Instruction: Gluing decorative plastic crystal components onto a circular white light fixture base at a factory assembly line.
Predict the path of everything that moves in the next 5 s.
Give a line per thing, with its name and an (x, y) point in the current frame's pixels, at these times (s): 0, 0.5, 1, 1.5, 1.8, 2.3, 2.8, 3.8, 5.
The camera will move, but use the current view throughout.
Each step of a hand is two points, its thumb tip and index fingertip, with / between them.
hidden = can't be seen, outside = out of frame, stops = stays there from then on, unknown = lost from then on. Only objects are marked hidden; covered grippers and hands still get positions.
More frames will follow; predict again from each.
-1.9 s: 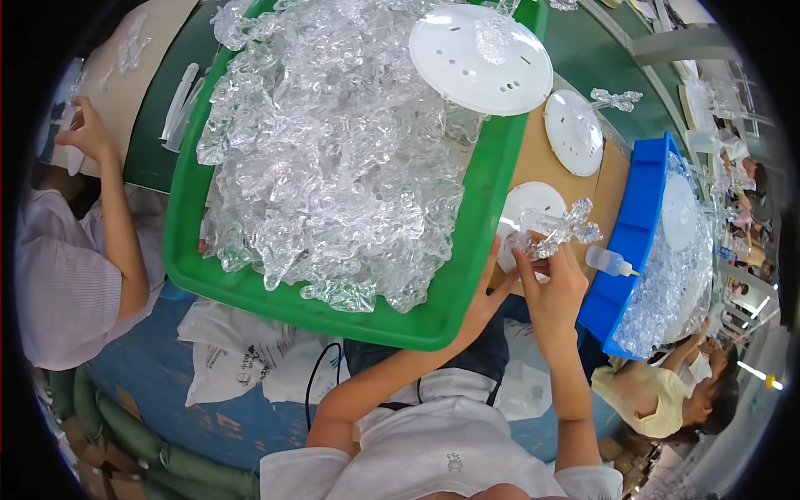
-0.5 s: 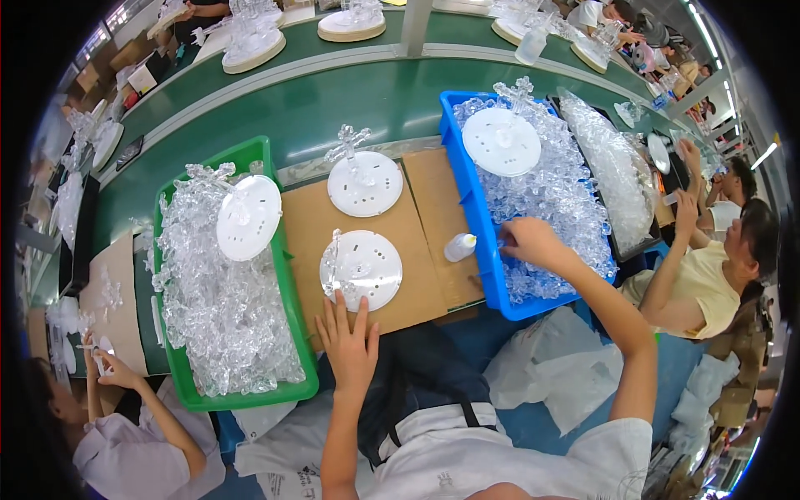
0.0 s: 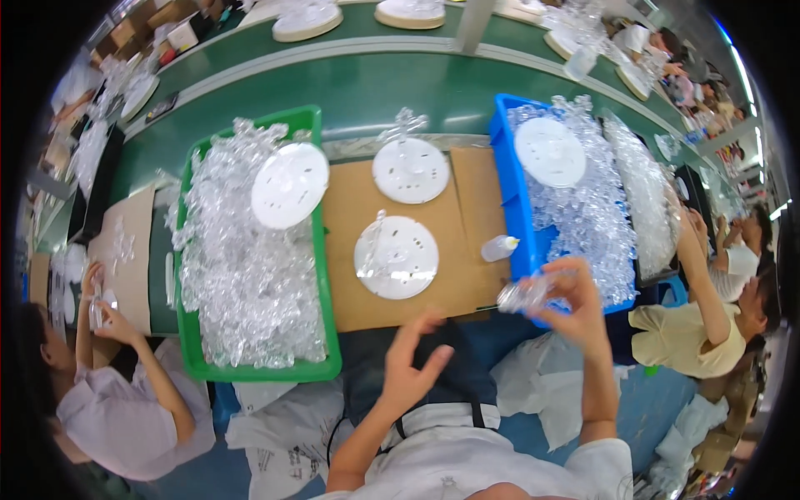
glue bottle with yellow nozzle: (498, 249) (498, 249) (498, 249) (498, 249) (498, 249) (489, 245) (456, 309) (452, 310) (443, 323)
small clear plastic crystal figurine: (525, 295) (426, 272) (425, 265) (422, 266) (423, 265) (415, 267) stops
left hand: (442, 345)/(435, 313) (407, 312)/(400, 294) (406, 306)/(403, 285) (406, 306)/(403, 285) (411, 306)/(411, 279) (405, 294)/(402, 276) (403, 291)/(399, 276) (402, 292)/(399, 277) (389, 309)/(384, 290)
right hand: (531, 308)/(544, 273) (435, 277)/(433, 262) (429, 271)/(426, 258) (426, 271)/(424, 259) (436, 276)/(439, 255) (475, 260)/(509, 241) (447, 317)/(461, 299) (443, 319)/(454, 301) (437, 332)/(447, 316)

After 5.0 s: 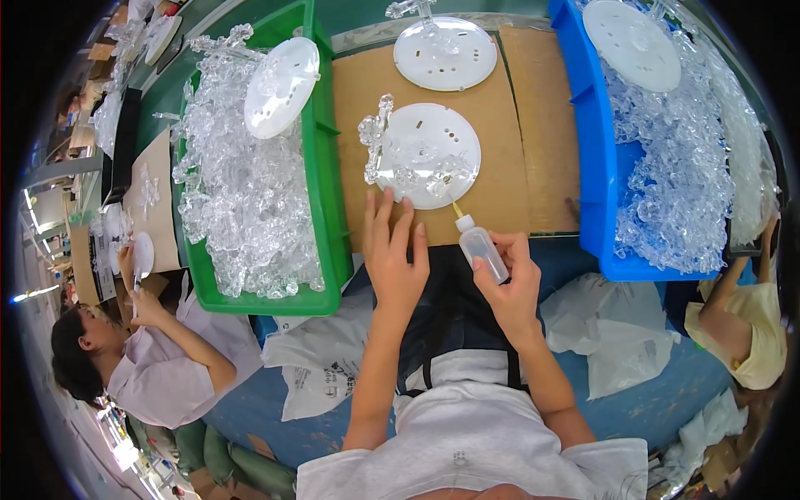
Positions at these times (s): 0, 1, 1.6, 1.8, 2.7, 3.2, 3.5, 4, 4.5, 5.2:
white round base with crystal cross: (426, 155) (435, 158) (435, 159) (434, 160) (441, 159) (439, 160) (442, 160) (449, 163) stops
clear plastic crystal figurine: (405, 176) (422, 181) (423, 182) (423, 183) (425, 182) (422, 183) (426, 183) (438, 189) (440, 191) (447, 191)
small clear plastic crystal figurine: (448, 171) (466, 167) (467, 169) (466, 170) (467, 170) (465, 170) (470, 168) (480, 167) (480, 166) (485, 163)
left hand: (417, 226)/(410, 202) (451, 236)/(447, 198) (451, 229)/(457, 189) (451, 228)/(456, 190) (416, 208)/(403, 176) (411, 211)/(404, 187) (417, 213)/(408, 189) (429, 216)/(418, 197) (430, 219)/(422, 201) (414, 213)/(411, 190)
right hand: (476, 260)/(490, 240) (485, 258)/(497, 240) (478, 262)/(495, 245) (474, 263)/(492, 248) (468, 253)/(481, 232) (471, 254)/(480, 236) (475, 252)/(485, 235) (491, 258)/(496, 243) (494, 260)/(500, 246) (495, 263)/(499, 250)

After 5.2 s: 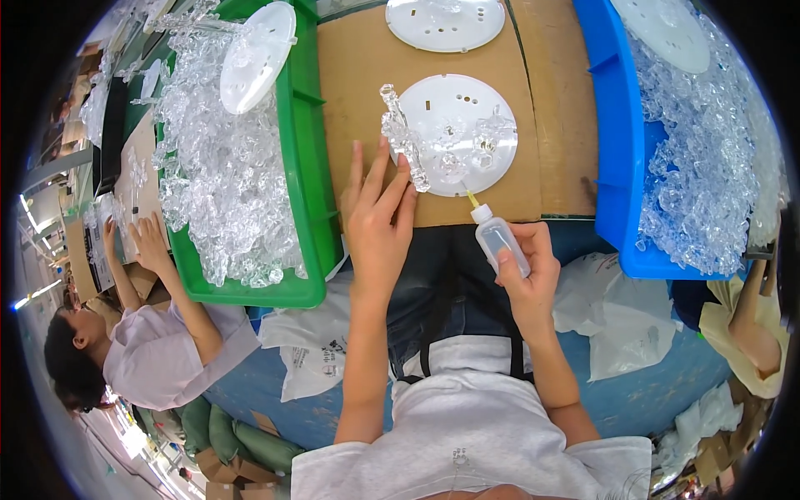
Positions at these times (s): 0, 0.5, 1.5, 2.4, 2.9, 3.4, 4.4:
white round base with crystal cross: (455, 135) (457, 136) (456, 135) (457, 136) (460, 134) (457, 123) outside
white round base with crystal cross: hidden hidden hidden hidden hidden (172, 16) outside
glue bottle with yellow nozzle: (501, 244) (496, 248) (492, 248) (573, 140) stops
clear plastic crystal figurine: (448, 165) (452, 166) (460, 164) (465, 165) (472, 161) (466, 154) hidden
small clear plastic crystal figurine: (491, 135) (494, 134) (498, 133) (503, 135) (508, 130) hidden hidden
left hand: (411, 189)/(407, 163) (415, 192)/(410, 164) (421, 191)/(412, 163) (442, 239)/(451, 217) (439, 250)/(444, 229) (444, 242)/(448, 227) (444, 208)/(444, 188)
right hand: (501, 246)/(505, 232) (496, 251)/(503, 236) (494, 250)/(503, 231) (550, 205)/(586, 168) (481, 176)/(481, 142) (502, 105)/(474, 96) outside

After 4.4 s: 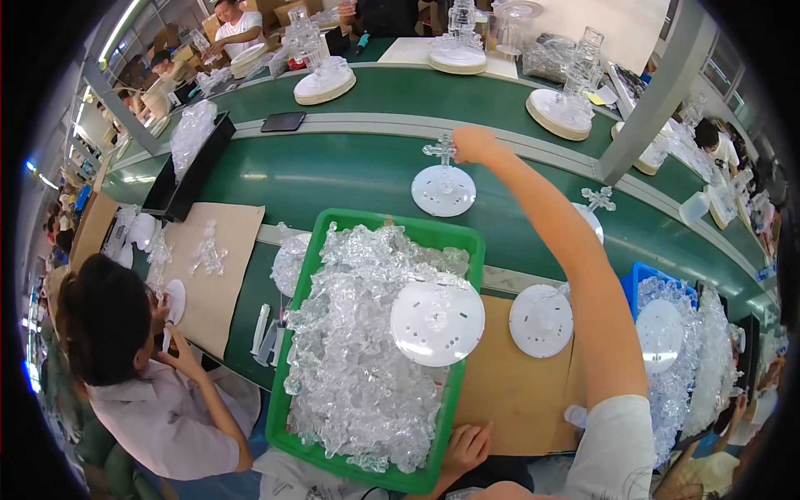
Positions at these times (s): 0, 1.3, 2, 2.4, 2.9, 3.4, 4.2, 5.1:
white round base with crystal cross: (444, 191) (495, 400) (504, 425) (504, 425) (516, 413) (522, 412) (513, 412) (513, 412)
clear plastic crystal figurine: hidden (332, 320) (505, 472) (512, 436) (515, 429) (512, 424) (503, 423) (503, 423)
left hand: (485, 435)/(491, 425) (484, 436)/(485, 416) (491, 470)/(496, 444) (484, 454)/(486, 435) (496, 453)/(506, 436) (503, 455)/(508, 434) (484, 448)/(489, 430) (485, 448)/(492, 430)
right hand: (457, 159)/(461, 144) (357, 325)/(338, 314) (512, 474)/(504, 459) (520, 441)/(520, 417) (518, 431)/(526, 415) (509, 428)/(521, 417) (609, 387)/(615, 377) (628, 403)/(634, 386)

